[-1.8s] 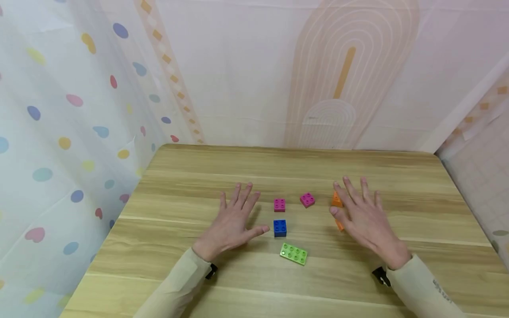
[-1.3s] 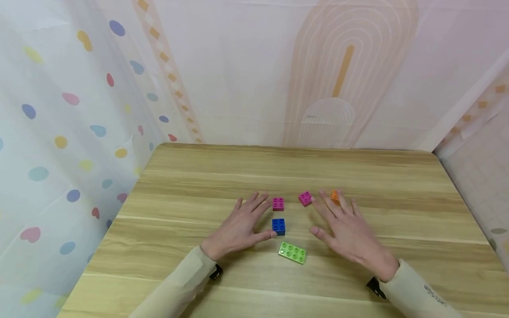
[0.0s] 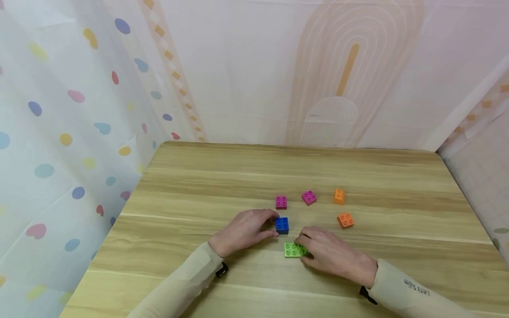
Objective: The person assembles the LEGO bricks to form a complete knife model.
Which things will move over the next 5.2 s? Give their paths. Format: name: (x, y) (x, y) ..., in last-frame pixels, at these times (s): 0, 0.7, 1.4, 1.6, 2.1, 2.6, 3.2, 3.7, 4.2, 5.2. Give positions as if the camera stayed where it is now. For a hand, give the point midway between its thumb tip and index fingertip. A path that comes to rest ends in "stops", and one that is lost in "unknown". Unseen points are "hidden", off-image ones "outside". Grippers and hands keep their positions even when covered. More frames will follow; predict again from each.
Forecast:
blue square brick: (282, 225) (288, 229) (289, 233) (289, 233) (288, 234) (287, 235) (287, 235) (287, 235) (288, 236) (292, 239)
lime green rectangular plate: (297, 250) (310, 224) (294, 222) (293, 222) (289, 224) (288, 225) (289, 226) (288, 226) (288, 227) (292, 230)
right hand: (287, 251) (299, 225) (283, 223) (281, 224) (278, 225) (276, 226) (277, 226) (278, 227) (280, 226) (307, 212)

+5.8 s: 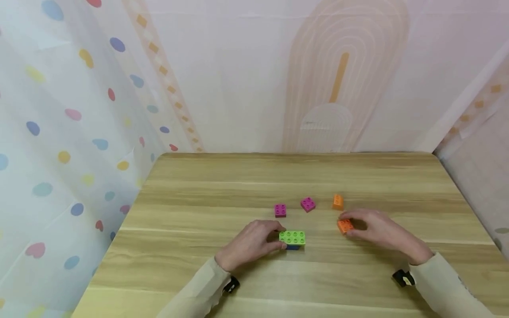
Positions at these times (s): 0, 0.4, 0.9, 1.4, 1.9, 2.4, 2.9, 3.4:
orange square brick: (345, 225) (342, 224) (329, 221) (309, 229) (297, 235) stops
right hand: (328, 225) (326, 223) (314, 220) (294, 228) (282, 234) (279, 236) (279, 236) (283, 232)

